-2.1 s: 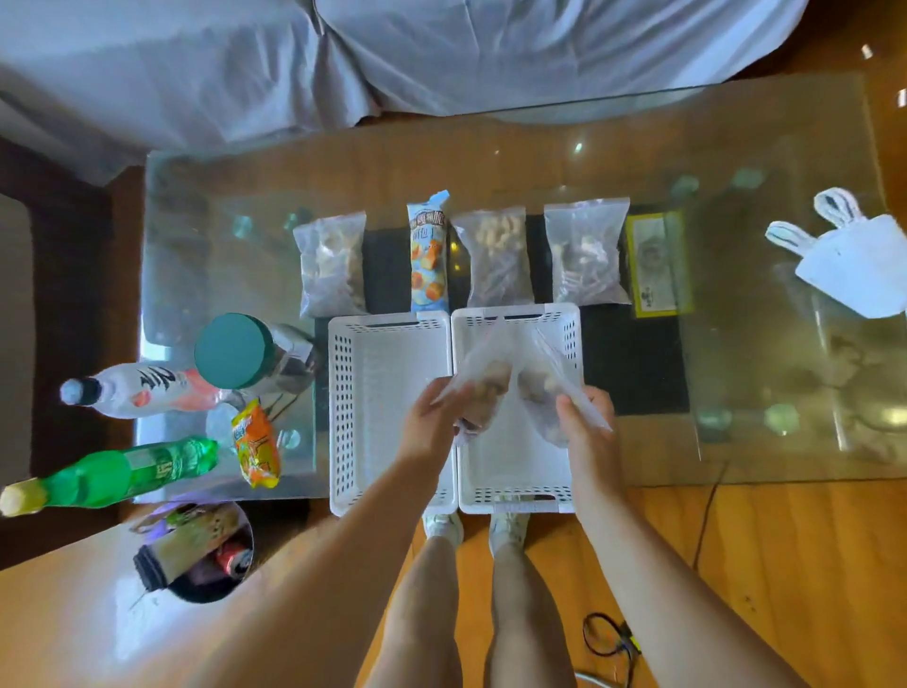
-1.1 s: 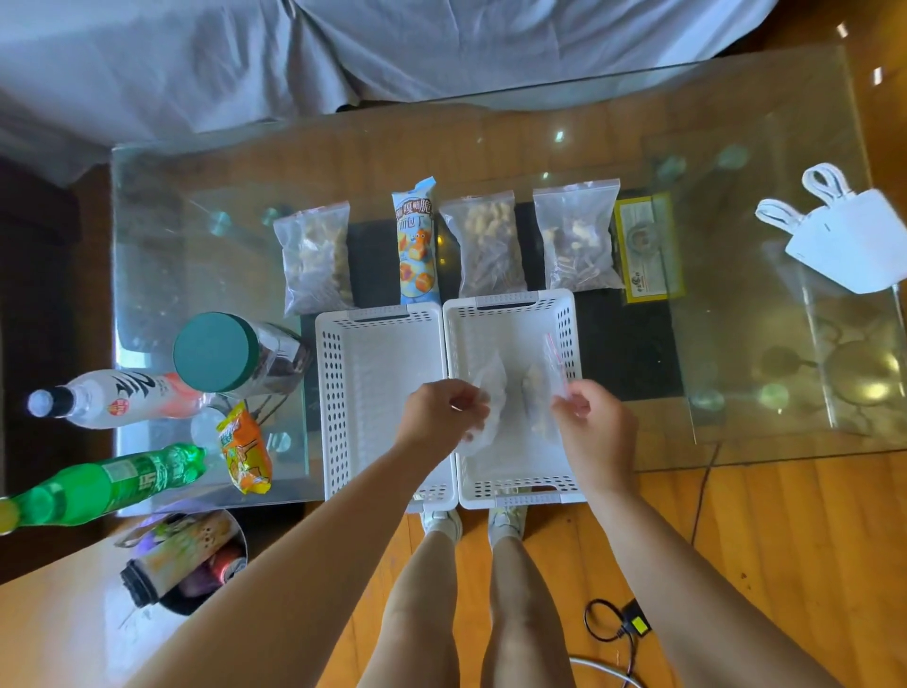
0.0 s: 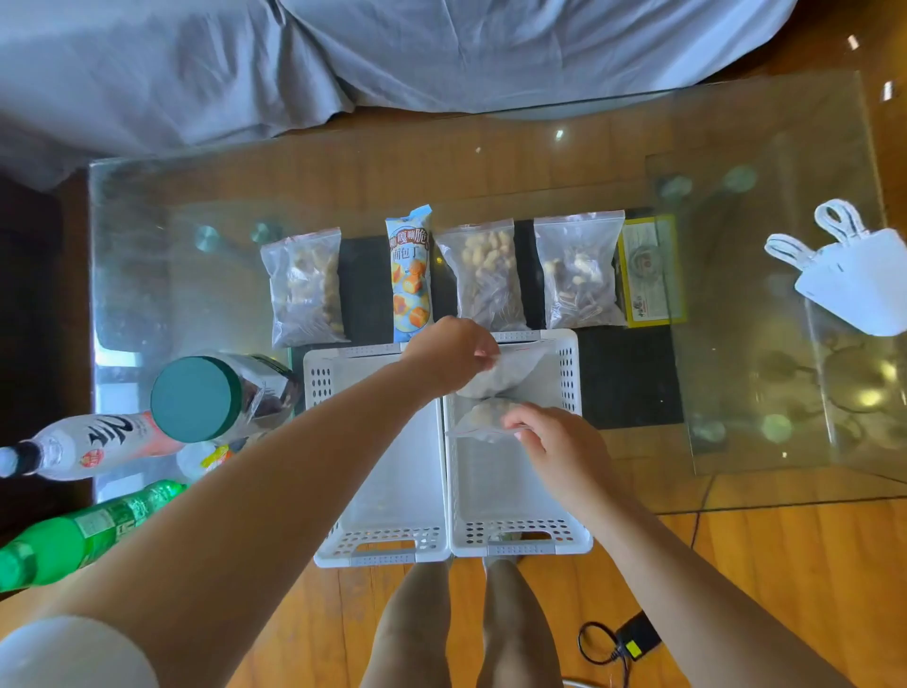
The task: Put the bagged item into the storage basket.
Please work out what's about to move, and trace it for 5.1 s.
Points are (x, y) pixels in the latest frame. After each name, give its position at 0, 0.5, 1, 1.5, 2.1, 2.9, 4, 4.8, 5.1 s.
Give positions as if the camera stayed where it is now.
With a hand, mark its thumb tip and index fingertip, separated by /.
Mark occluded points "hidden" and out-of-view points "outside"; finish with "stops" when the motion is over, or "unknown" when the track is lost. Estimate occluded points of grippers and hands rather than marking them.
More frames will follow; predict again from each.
clear zip bag of peanuts: (502, 372) (502, 351) (498, 340) stops
clear zip bag of peanuts: (488, 420) (480, 403) (488, 387) stops
clear zip bag of peanuts: (483, 274) (483, 274) (483, 274) (483, 274) (489, 278) (490, 262) (493, 262) (485, 264) (513, 258)
clear zip bag of peanuts: (580, 270) (580, 270) (580, 270) (580, 270) (573, 279) (572, 284) (589, 267) (605, 278) (629, 298)
left hand: (492, 355)/(497, 350) (481, 332)/(491, 317) (475, 340)/(470, 332) (466, 230)/(464, 223) (473, 232)/(468, 224) (497, 268)/(486, 263) (491, 253)/(487, 237) (471, 248)/(464, 262) (491, 239)/(470, 263)
right hand: (520, 421)/(505, 418) (513, 384)/(498, 379) (491, 446)/(476, 404) (561, 260)/(557, 241) (579, 249)/(583, 214) (586, 279)/(612, 294) (596, 264)/(599, 281) (632, 284)/(649, 305) (662, 301)/(662, 317)

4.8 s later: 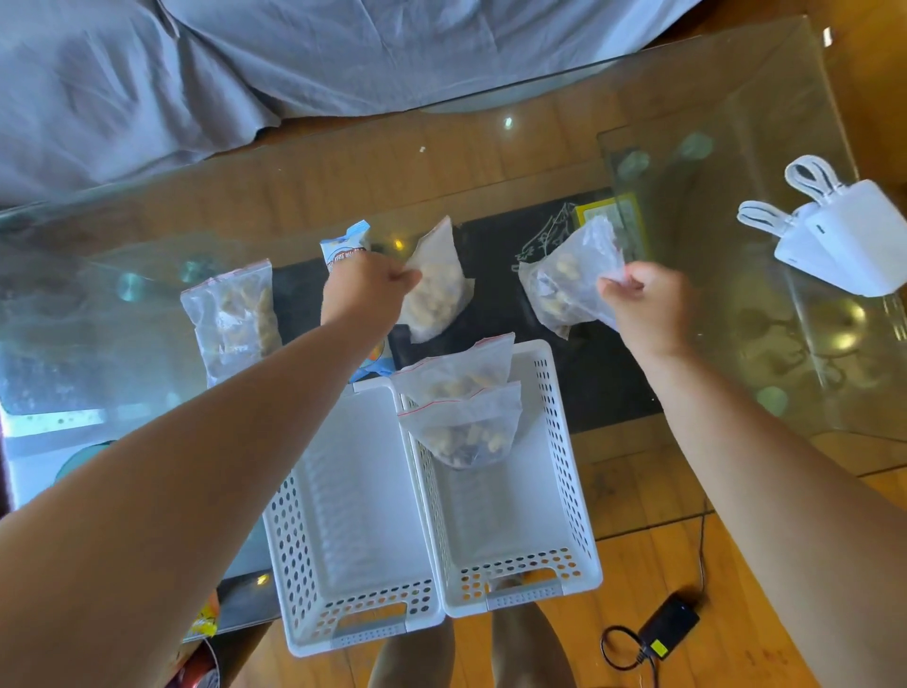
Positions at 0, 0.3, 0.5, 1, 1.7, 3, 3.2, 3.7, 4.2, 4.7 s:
clear zip bag of peanuts: (435, 281) (459, 273) (502, 298) (529, 471) (486, 478) (453, 453) (469, 450) stops
clear zip bag of peanuts: (572, 278) (601, 300) (635, 356) (553, 554) (471, 553) (469, 522) (479, 518) stops
clear zip bag of peanuts: (234, 321) (234, 321) (234, 321) (234, 321) (234, 321) (234, 321) (234, 321) (254, 332) (268, 335) (239, 341)
left hand: (416, 266)/(412, 281) (430, 257)/(410, 289) (479, 284)/(451, 295) (519, 495)/(523, 473) (462, 496)/(465, 487) (422, 415)/(431, 420) (310, 349)/(326, 339) (197, 326)/(191, 283) (206, 326)/(220, 308) (162, 312)/(145, 344)
right hand: (604, 280)/(626, 304) (642, 302)/(644, 320) (709, 372)/(693, 368) (621, 601)/(611, 596) (482, 564)/(475, 551) (486, 550)/(445, 502) (445, 515)/(427, 448) (424, 477)/(429, 420) (422, 474)/(429, 420) (408, 475)/(415, 418)

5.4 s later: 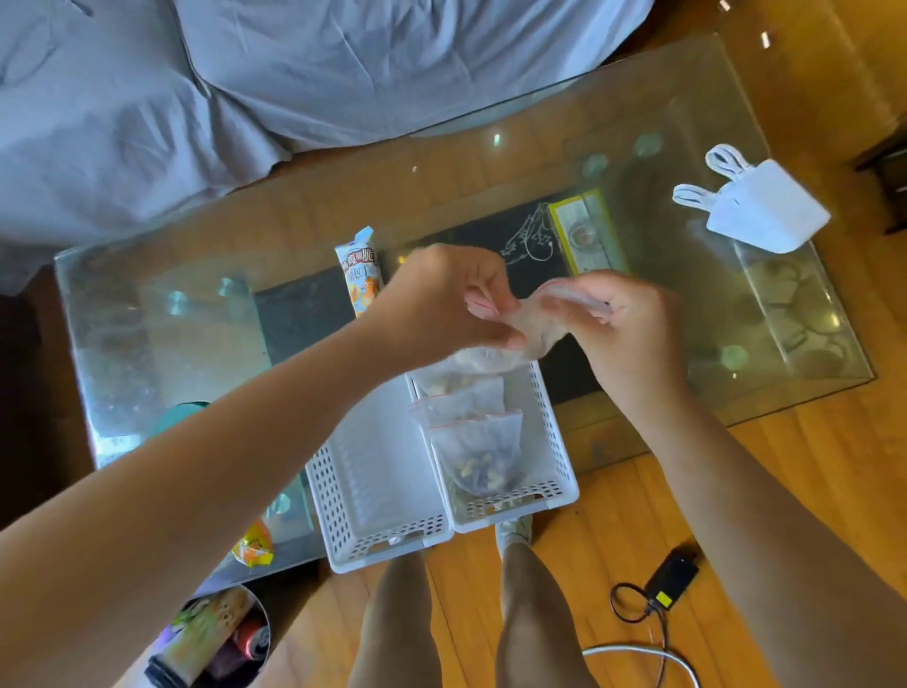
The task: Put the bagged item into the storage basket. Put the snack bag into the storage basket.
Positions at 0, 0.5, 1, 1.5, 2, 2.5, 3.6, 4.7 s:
clear zip bag of peanuts: (468, 426) (468, 426) (468, 426) (468, 426) (480, 411) (480, 418) (454, 420) (454, 420)
clear zip bag of peanuts: (524, 329) (615, 343) (608, 368) (599, 367) (538, 390) (528, 400) hidden (567, 389)
blue snack bag: (361, 274) (361, 274) (361, 274) (361, 274) (361, 274) (361, 274) (364, 287) (309, 348)
orange snack bag: (254, 543) (254, 543) (254, 543) (254, 543) (254, 543) (254, 543) (254, 543) (215, 516)
left hand: (508, 343)/(504, 319) (505, 346)/(529, 318) (470, 432)/(504, 409) (463, 442)/(494, 402) (456, 447)/(488, 403) (450, 452)/(485, 408) (231, 409)/(220, 379) (219, 533)/(237, 518)
right hand: (543, 294)/(549, 301) (632, 346)/(631, 339) (630, 362)/(627, 359) (631, 367)/(625, 366) (569, 391)/(560, 390) (550, 396)/(546, 402) (355, 316)/(354, 299) (314, 413)/(298, 392)

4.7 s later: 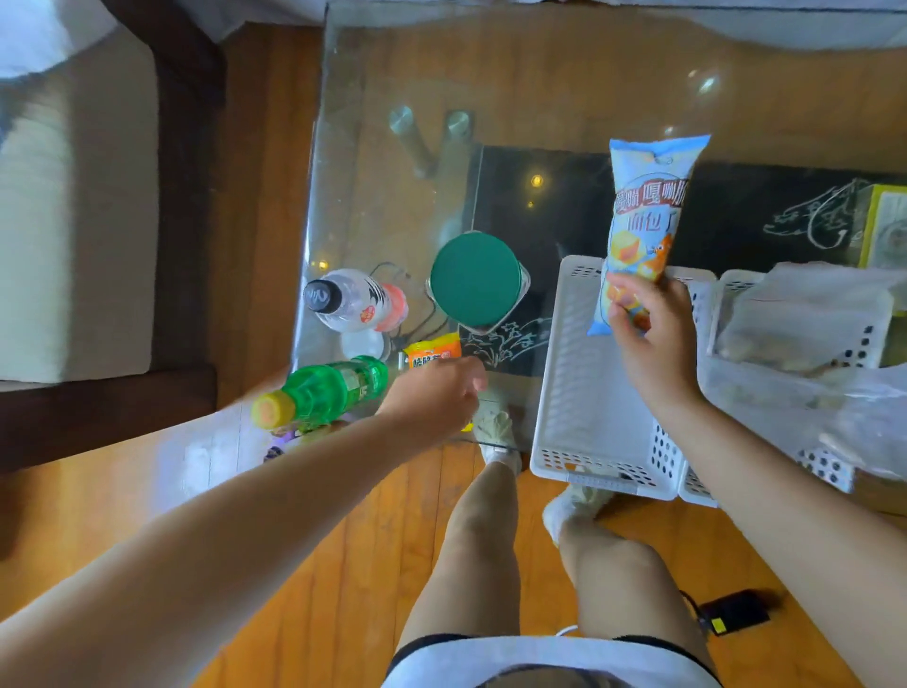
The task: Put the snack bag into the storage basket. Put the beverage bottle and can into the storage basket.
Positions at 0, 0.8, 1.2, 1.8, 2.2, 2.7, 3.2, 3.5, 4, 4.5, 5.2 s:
blue snack bag: (645, 231) (632, 334) (649, 352) (654, 386) (641, 375) (651, 362) (648, 360) (649, 361) (664, 357) (636, 370) (636, 370)
orange snack bag: (434, 362) (460, 392) (462, 391) (585, 386) (594, 377) (594, 375) (589, 372) (590, 372) (575, 382) stops
clear jar with green lid: (479, 282) (479, 282) (479, 282) (479, 282) (479, 282) (479, 282) (479, 282) (479, 282) (479, 282) (480, 282) (477, 313)
left hand: (468, 385)/(480, 378) (448, 411)/(409, 376) (441, 404)/(418, 345) (586, 395)/(567, 335) (577, 385)/(561, 319) (582, 419)/(587, 358) (593, 415)/(586, 359) (584, 416)/(578, 369) (545, 377)/(557, 360) (308, 385)/(310, 352) (317, 423)/(337, 376)
right hand: (616, 308)/(608, 276) (609, 395)/(602, 367) (622, 414)/(616, 384) (633, 435)/(628, 404) (626, 427)/(618, 395) (621, 426)/(627, 374) (615, 431)/(626, 373) (622, 432)/(630, 389) (619, 412)/(623, 364) (481, 339)/(491, 264) (469, 363)/(446, 283)

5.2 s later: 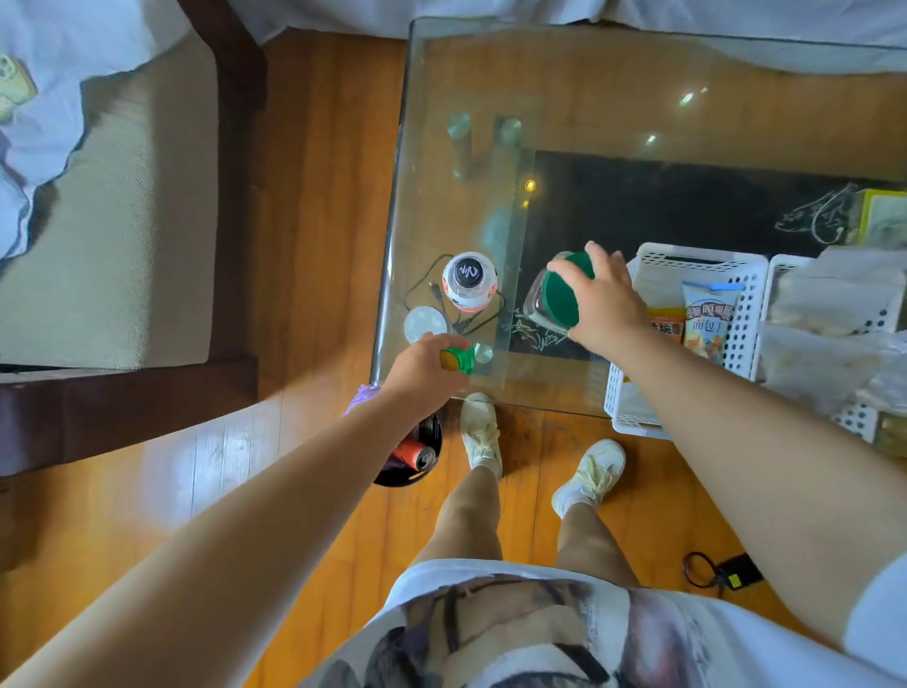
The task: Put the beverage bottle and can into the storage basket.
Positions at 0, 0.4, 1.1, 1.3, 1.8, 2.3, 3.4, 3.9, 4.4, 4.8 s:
clear jar with green lid: (561, 294) (562, 359) (565, 366) (564, 367) (562, 371) (562, 371) (562, 371) (565, 368) stops
green soda bottle: (453, 359) (457, 356) (457, 359) (457, 355) (446, 360) (496, 310) (583, 302) stops
white and pink drink bottle: (471, 281) (471, 281) (471, 281) (471, 281) (462, 280) (590, 291) (620, 308) (620, 308) stops
left hand: (462, 381)/(471, 342) (461, 384)/(476, 348) (470, 382)/(478, 350) (478, 380)/(473, 342) (453, 369)/(465, 355) (501, 305)/(511, 303) (596, 282)/(600, 280) (554, 351)/(547, 363) (576, 369)/(545, 335) (566, 361)/(545, 330)
right hand: (576, 331)/(556, 264) (585, 400)/(552, 340) (592, 405)/(550, 351) (574, 410)/(550, 349) (474, 295)/(456, 269) (628, 293)/(608, 268) (638, 318)/(631, 284) (600, 381)/(617, 367) (634, 315)/(635, 283) (639, 314)/(631, 280)

